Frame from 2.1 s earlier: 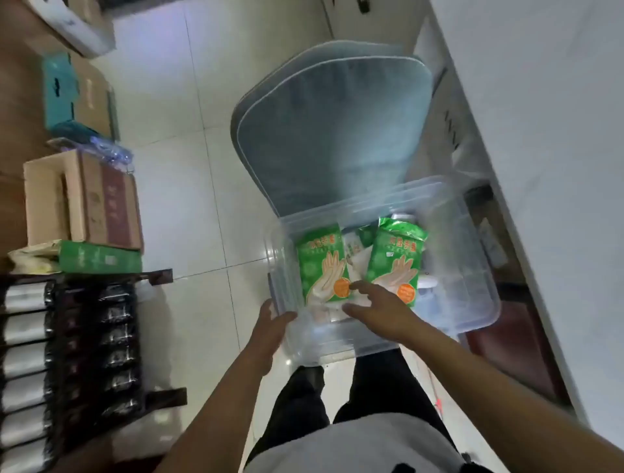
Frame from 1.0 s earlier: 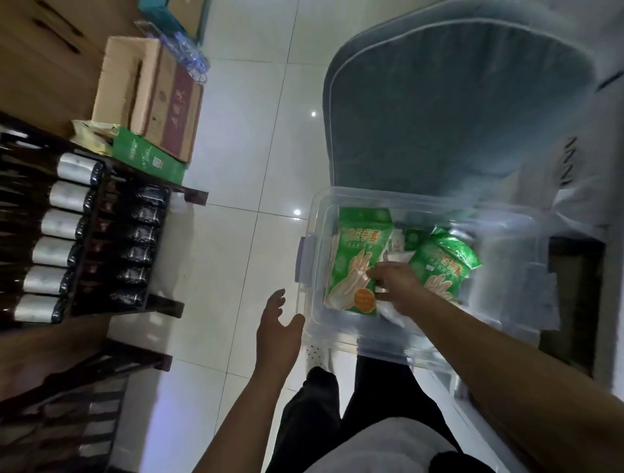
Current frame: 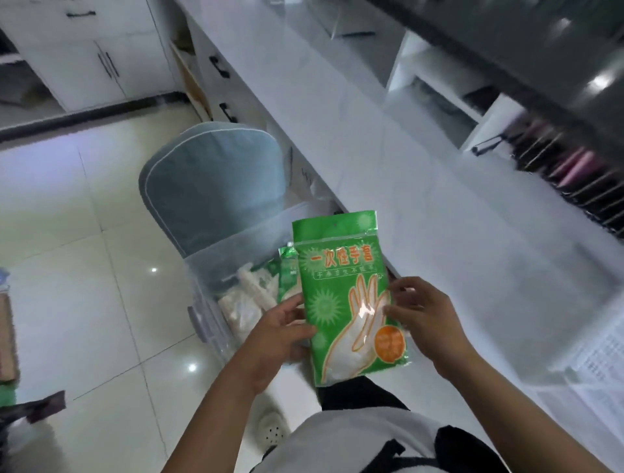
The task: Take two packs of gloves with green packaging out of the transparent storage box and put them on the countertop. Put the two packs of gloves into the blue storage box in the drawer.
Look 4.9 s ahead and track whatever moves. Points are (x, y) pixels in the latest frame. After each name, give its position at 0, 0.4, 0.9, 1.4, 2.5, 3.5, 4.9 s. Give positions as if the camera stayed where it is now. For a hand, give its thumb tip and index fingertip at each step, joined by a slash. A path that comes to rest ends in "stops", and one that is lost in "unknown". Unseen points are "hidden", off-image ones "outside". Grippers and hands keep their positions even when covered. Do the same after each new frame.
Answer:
green pack of disposable gloves: (348, 297) (398, 253) (451, 229) (454, 231) (454, 231) (454, 231) hidden
green pack of disposable gloves with small sticker: (289, 273) (289, 273) (289, 273) (289, 273) (302, 270) (335, 208) (468, 220)
left hand: (319, 331)/(323, 297) (373, 272)/(375, 242) (428, 247)/(423, 219) (309, 266)/(297, 252) (288, 277)/(286, 276) (314, 224)/(314, 211) (440, 227)/(442, 213)
right hand: (386, 312)/(388, 292) (425, 267)/(428, 251) (447, 256)/(460, 232) (380, 258)/(387, 230) (359, 231)/(359, 209) (385, 223)/(386, 211) (487, 235)/(486, 224)

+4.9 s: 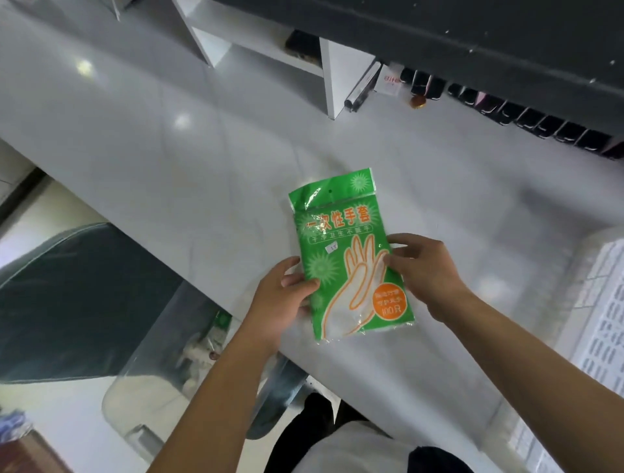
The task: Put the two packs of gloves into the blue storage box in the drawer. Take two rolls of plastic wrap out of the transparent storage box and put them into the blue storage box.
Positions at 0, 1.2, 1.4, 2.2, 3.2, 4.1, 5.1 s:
green pack of disposable gloves with small sticker: (350, 257) outside outside hidden outside outside hidden
left hand: (319, 283)/(314, 262) outside outside outside outside outside outside
right hand: (386, 258)/(379, 243) outside outside unknown

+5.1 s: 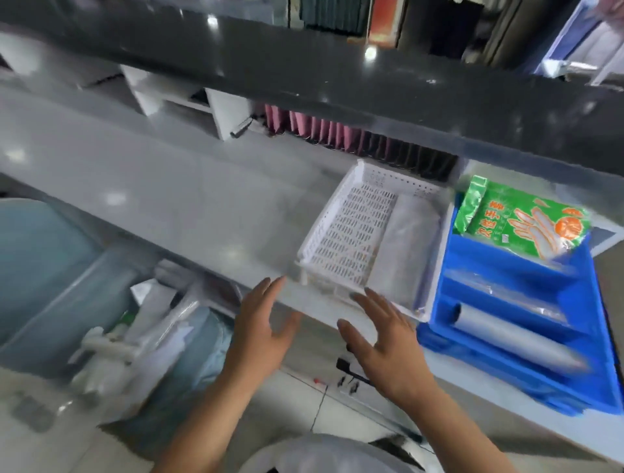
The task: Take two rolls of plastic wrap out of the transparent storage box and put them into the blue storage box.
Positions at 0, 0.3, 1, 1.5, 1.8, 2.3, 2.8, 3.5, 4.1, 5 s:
white printed roll of plastic wrap: (109, 347) (109, 347) (109, 347) (109, 347) (110, 345) (120, 345) (72, 353) (84, 362) (8, 370) (229, 380)
white printed roll of plastic wrap: (171, 323) (171, 323) (171, 323) (171, 323) (171, 323) (171, 323) (171, 323) (162, 332) (113, 310) (364, 355)
left hand: (292, 316)/(281, 283) (193, 370)/(168, 347) (48, 374)/(28, 373) (105, 347)/(96, 352) (107, 336)/(92, 346) (117, 326)/(95, 336) (60, 337)/(35, 341) (63, 349)/(41, 362) outside (223, 373)/(226, 336)
right hand: (335, 323)/(343, 292) (218, 357)/(224, 323) (90, 329)/(94, 323) (137, 331)/(156, 324) (145, 331)/(161, 329) (147, 330)/(162, 328) (147, 333)/(156, 321) (168, 323)/(164, 318) (94, 324)/(110, 311) (331, 393)/(364, 345)

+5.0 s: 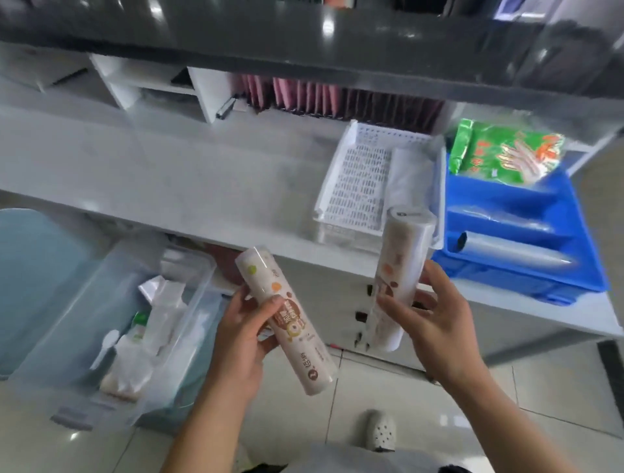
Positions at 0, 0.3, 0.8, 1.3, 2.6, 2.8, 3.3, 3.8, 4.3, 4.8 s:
white printed roll of plastic wrap: (287, 320) (404, 307) (439, 247) (417, 201) (447, 185) (475, 176) (544, 245) stops
white printed roll of plastic wrap: (399, 280) (577, 289) (571, 245) (518, 265) (514, 272) (508, 265) (532, 270) stops
left hand: (287, 306)/(277, 282) (410, 290)/(384, 266) (446, 230)/(429, 212) (422, 184)/(413, 176) (455, 170)/(445, 153) (489, 164)/(481, 140) (552, 251)/(581, 232) (548, 259)/(579, 236) (529, 256)/(531, 216) (406, 308)/(388, 265)
right hand: (387, 302)/(406, 261) (559, 315)/(579, 269) (588, 277)/(582, 230) (537, 272)/(511, 248) (467, 249)/(496, 247) (499, 240)/(503, 243) (601, 280)/(608, 259) (599, 283)/(607, 257) (591, 264)/(586, 239) (463, 280)/(448, 248)

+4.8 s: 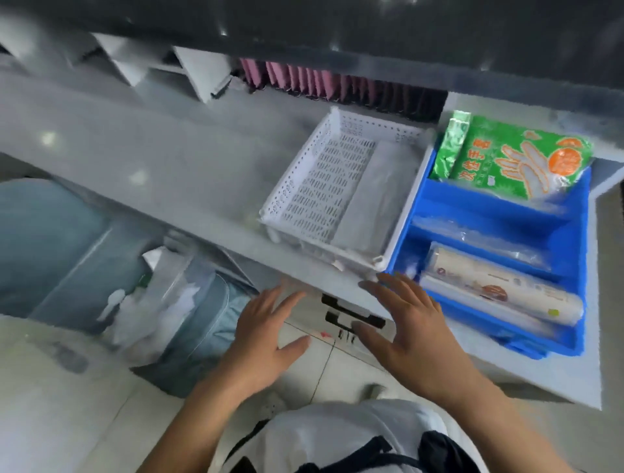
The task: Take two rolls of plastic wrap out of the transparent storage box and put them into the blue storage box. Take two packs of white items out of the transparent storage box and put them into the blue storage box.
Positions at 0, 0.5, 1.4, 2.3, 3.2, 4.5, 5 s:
banded bundle of white plastic bags: hidden (129, 320) (129, 320) (126, 312) (118, 273) (104, 269) (94, 245)
banded bundle of white plastic bags: (166, 283) (166, 283) (166, 283) (166, 283) (166, 283) (81, 279) (35, 234)
left hand: (313, 333)/(306, 284) (108, 388)/(94, 357) (89, 311)/(84, 309) (127, 328)/(116, 328) (79, 302)/(86, 302) (65, 293)/(64, 282) outside/(10, 239)
right hand: (359, 320)/(363, 278) (119, 340)/(130, 309) (138, 291)/(148, 286) (151, 298)/(165, 295) (116, 272)/(115, 273) (95, 273)/(95, 267) (78, 251)/(83, 246)

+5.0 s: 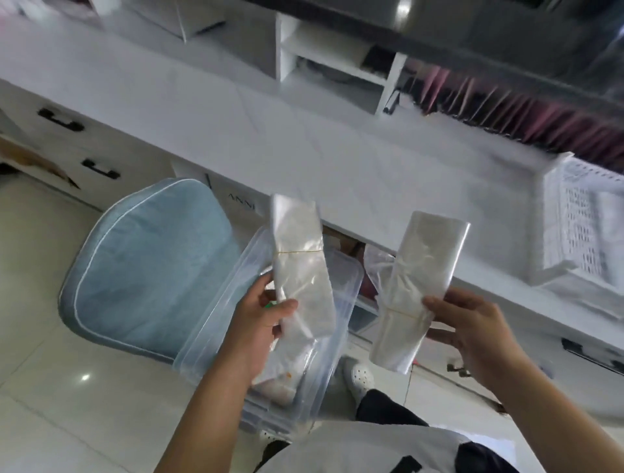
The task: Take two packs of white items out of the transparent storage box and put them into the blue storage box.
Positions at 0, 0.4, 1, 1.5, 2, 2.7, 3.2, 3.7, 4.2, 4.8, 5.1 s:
banded bundle of white plastic bags: (419, 291) (519, 245) (528, 207) (467, 217) (457, 223) (575, 291) outside outside outside outside outside
banded bundle of white plastic bags: (301, 266) (423, 222) (483, 213) (463, 183) hidden hidden hidden hidden hidden hidden hidden
left hand: (297, 307)/(288, 274) (415, 252)/(413, 223) (463, 229)/(468, 208) (474, 210)/(464, 207) (462, 219)/(454, 216) (579, 291)/(557, 262) outside outside outside outside outside
right hand: (423, 301)/(415, 293) (524, 248)/(520, 242) (529, 204)/(537, 205) (484, 213)/(484, 206) (473, 222)/(471, 204) (587, 295)/(577, 275) outside outside outside outside outside

